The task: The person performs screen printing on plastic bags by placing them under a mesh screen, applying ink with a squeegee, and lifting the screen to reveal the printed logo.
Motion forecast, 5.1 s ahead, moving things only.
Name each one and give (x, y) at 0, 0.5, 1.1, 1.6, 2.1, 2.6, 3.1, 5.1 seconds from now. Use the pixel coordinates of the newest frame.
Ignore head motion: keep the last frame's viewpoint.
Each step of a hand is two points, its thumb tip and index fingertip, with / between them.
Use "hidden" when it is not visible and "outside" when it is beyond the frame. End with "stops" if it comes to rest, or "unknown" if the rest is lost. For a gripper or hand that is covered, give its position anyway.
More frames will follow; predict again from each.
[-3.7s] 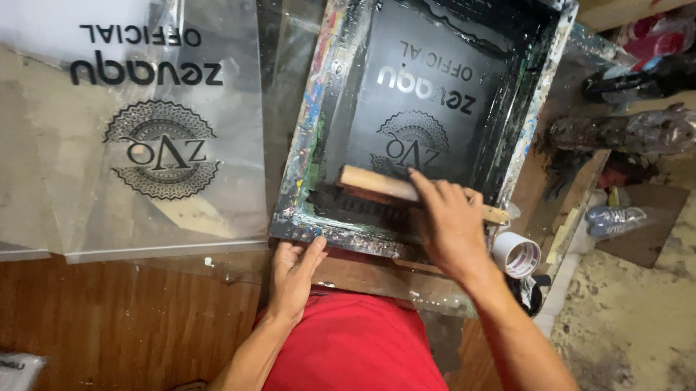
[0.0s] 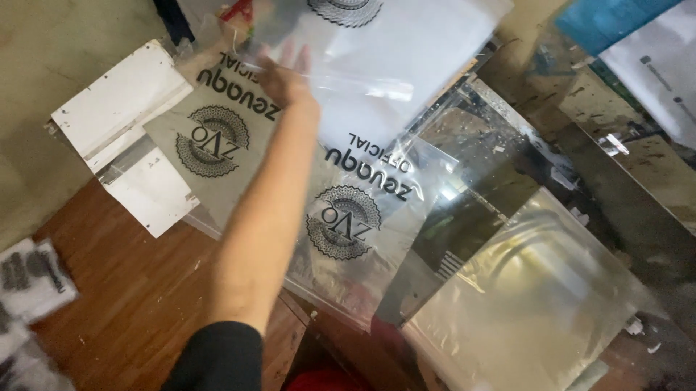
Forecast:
wooden squeegee: hidden hidden outside (634, 240) outside (519, 387) (612, 270) hidden
paint-stained printing screen frame: hidden hidden (576, 316) (549, 303) (544, 309) (540, 309) (531, 315) hidden
clear plastic bag with logo: (353, 11) (372, 14) (380, 47) (380, 47) hidden hidden hidden hidden
left hand: (260, 57)/(269, 46) (368, 79)/(374, 85) outside (417, 387)/(399, 383) (409, 385)/(391, 382) (408, 386)/(395, 381) outside (438, 358)/(446, 351)

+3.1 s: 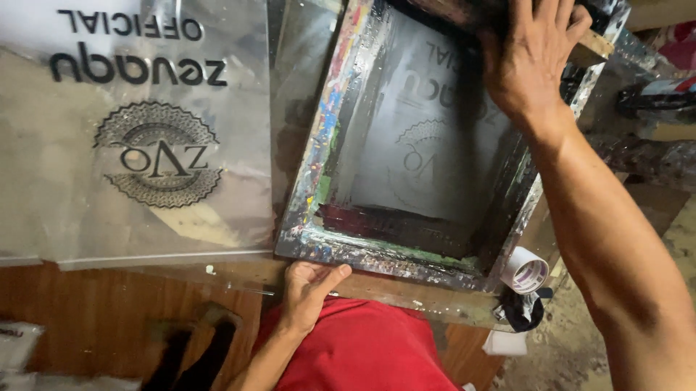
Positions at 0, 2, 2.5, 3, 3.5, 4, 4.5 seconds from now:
wooden squeegee: (522, 20) hidden hidden outside (494, 272) (522, 92) (462, 224)
paint-stained printing screen frame: (446, 125) hidden hidden (578, 164) (477, 146) (468, 131) (462, 133)
clear plastic bag with logo: hidden (442, 163) (211, 139) (82, 120) (81, 132) stops
left hand: (348, 265)/(332, 284) (350, 231)/(358, 218) (59, 253)/(25, 217) (12, 252)/outside (366, 306)/(337, 285) (361, 292)/(337, 281) (344, 266)/(332, 271)

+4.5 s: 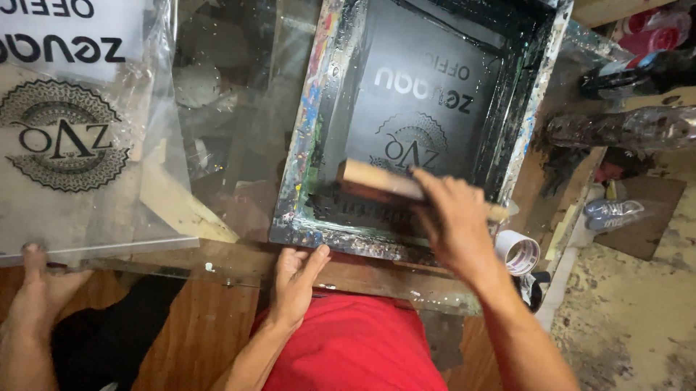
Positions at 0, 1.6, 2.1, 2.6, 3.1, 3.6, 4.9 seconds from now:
wooden squeegee: (424, 193) outside outside outside outside outside outside
paint-stained printing screen frame: (419, 114) (508, 60) (546, 47) (598, 30) (586, 52) (571, 107) (438, 101)
clear plastic bag with logo: hidden (431, 178) (425, 137) (434, 147) (313, 149) (191, 119) (113, 133)
left hand: (321, 250)/(311, 256) (388, 245)/(361, 181) (334, 199)/(324, 192) (359, 214)/(356, 203) (185, 214)/(160, 185) (127, 203)/(86, 198) (354, 253)/(336, 257)
right hand: (420, 204)/(415, 167) outside unknown

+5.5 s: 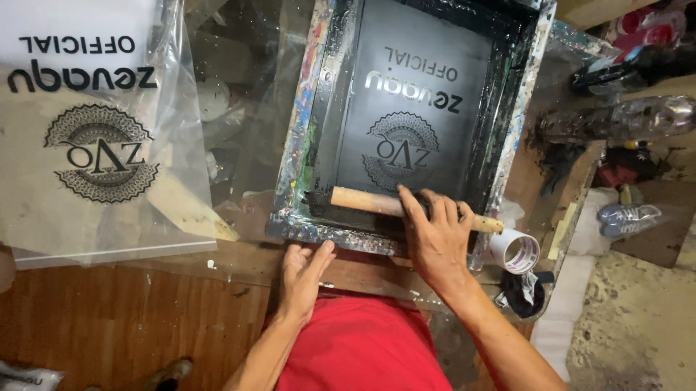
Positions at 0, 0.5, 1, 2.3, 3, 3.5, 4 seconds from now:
wooden squeegee: (416, 211) (427, 163) (437, 62) hidden outside (624, 157) (472, 227)
paint-stained printing screen frame: (411, 117) (413, 130) (407, 129) (506, 57) (529, 72) (495, 118) (432, 132)
clear plastic bag with logo: hidden hidden hidden (403, 159) (385, 159) (192, 147) (149, 201)
left hand: (329, 247)/(309, 257) (334, 257)/(309, 281) (335, 262)/(303, 289) (331, 205)/(337, 201) (290, 214)/(292, 191) (115, 250)/(77, 244) (347, 275)/(320, 271)
right hand: (411, 217)/(404, 191) (415, 174)/(413, 140) (431, 85)/(437, 37) (681, 111)/outside outside (652, 196)/outside (474, 239)/(474, 206)

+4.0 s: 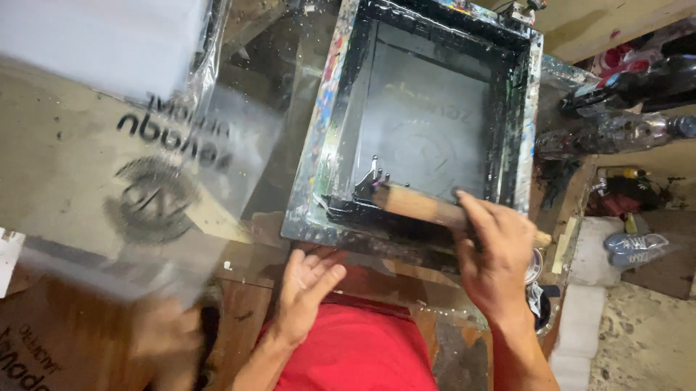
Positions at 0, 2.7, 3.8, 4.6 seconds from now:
wooden squeegee: (459, 215) hidden (646, 15) (476, 88)
paint-stained printing screen frame: (422, 133) (490, 37) (466, 56) (423, 108)
clear plastic bag with logo: hidden (397, 138) (195, 154) (127, 143)
left hand: (342, 270)/(316, 266) (334, 182)/(334, 168) (84, 218)/(57, 211) (350, 254)/(328, 253)
right hand: (461, 228)/(460, 194) (669, 74)/outside (657, 71)/outside (479, 107)/(476, 72)

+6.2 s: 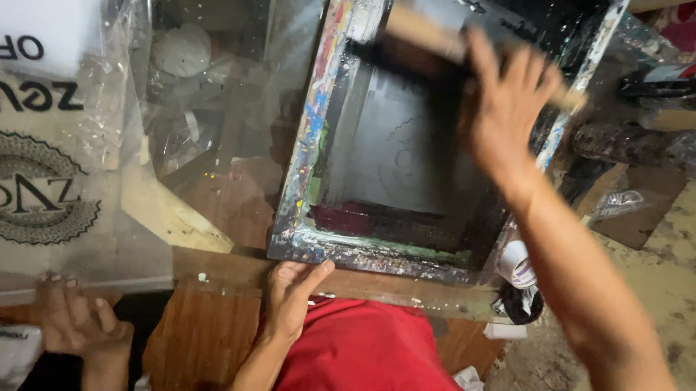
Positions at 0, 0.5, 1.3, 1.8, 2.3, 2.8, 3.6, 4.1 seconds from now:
wooden squeegee: (482, 60) (503, 176) hidden hidden outside (582, 296) (508, 43) (435, 219)
paint-stained printing screen frame: (435, 119) (443, 128) (521, 102) (595, 77) (580, 142) (528, 193) (448, 132) (445, 134)
clear plastic bag with logo: hidden hidden (428, 171) (438, 190) (232, 149) (188, 207) hidden hidden
left hand: (332, 262)/(323, 282) (344, 294)/(327, 291) (332, 223)/(316, 203) (342, 243)/(343, 232) (90, 254)/(71, 252) (276, 297)/(232, 256) (343, 292)/(308, 287) (329, 261)/(305, 277)
right hand: (469, 84)/(474, 29) (506, 195)/(519, 155) unknown

